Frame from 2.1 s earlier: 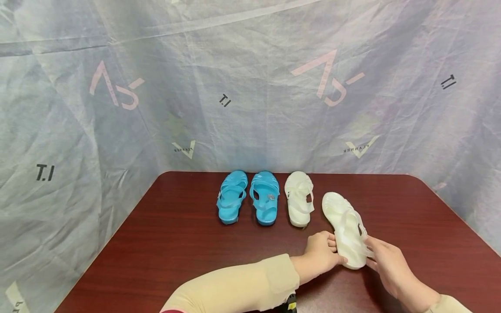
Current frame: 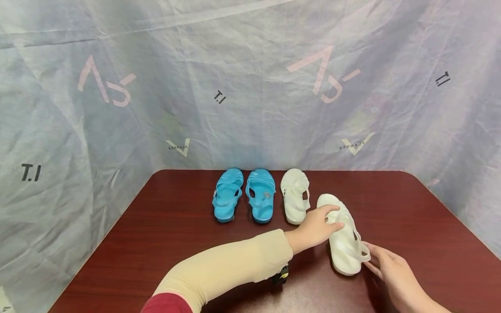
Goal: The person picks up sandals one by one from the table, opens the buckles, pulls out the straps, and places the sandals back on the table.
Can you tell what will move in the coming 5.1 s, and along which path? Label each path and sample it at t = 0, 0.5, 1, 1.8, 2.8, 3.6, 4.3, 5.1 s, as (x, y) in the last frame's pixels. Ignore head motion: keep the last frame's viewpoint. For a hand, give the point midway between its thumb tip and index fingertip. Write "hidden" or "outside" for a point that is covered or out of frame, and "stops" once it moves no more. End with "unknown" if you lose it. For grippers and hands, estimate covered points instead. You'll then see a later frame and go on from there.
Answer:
left hand: (344, 217) (364, 230) (362, 238) (358, 241) stops

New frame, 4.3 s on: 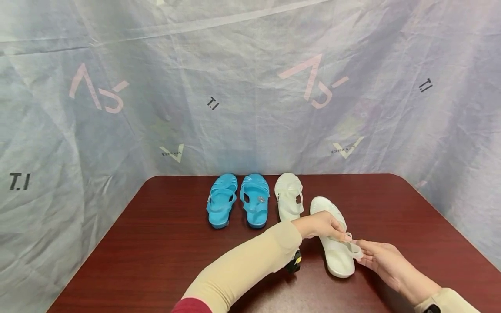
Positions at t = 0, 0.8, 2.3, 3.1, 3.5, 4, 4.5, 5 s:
right hand: (353, 244) (356, 249) (347, 235) (350, 234) (349, 232) (352, 232) (355, 233) (351, 238)

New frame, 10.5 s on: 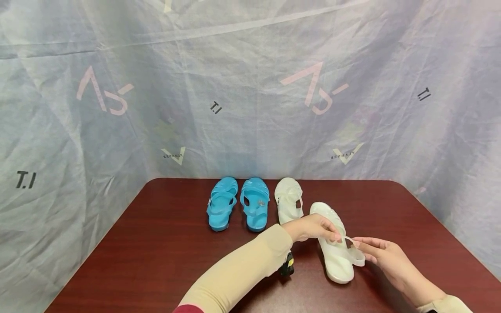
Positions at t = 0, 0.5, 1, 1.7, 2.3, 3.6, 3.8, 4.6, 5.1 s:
left hand: (341, 240) (341, 241) (342, 241) (340, 242) (337, 238) (311, 239) (312, 243) (330, 254) (339, 257)
right hand: (353, 243) (350, 242) (345, 241) (346, 241) (352, 242) (352, 239) (352, 241) (354, 261) (354, 263)

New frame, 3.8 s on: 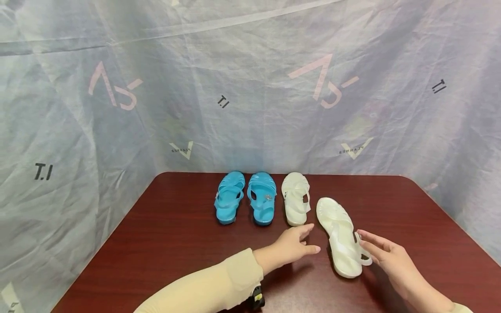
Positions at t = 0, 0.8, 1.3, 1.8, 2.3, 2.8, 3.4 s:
white sandal: (342, 237) (341, 236) (342, 237) (341, 235) (340, 232) (340, 230) (339, 224)
left hand: (318, 238) (337, 250) (346, 252) (345, 252) (344, 252) (344, 250) (343, 244)
right hand: (359, 237) (362, 257) (362, 259) (361, 257) (359, 254) (359, 250) (356, 243)

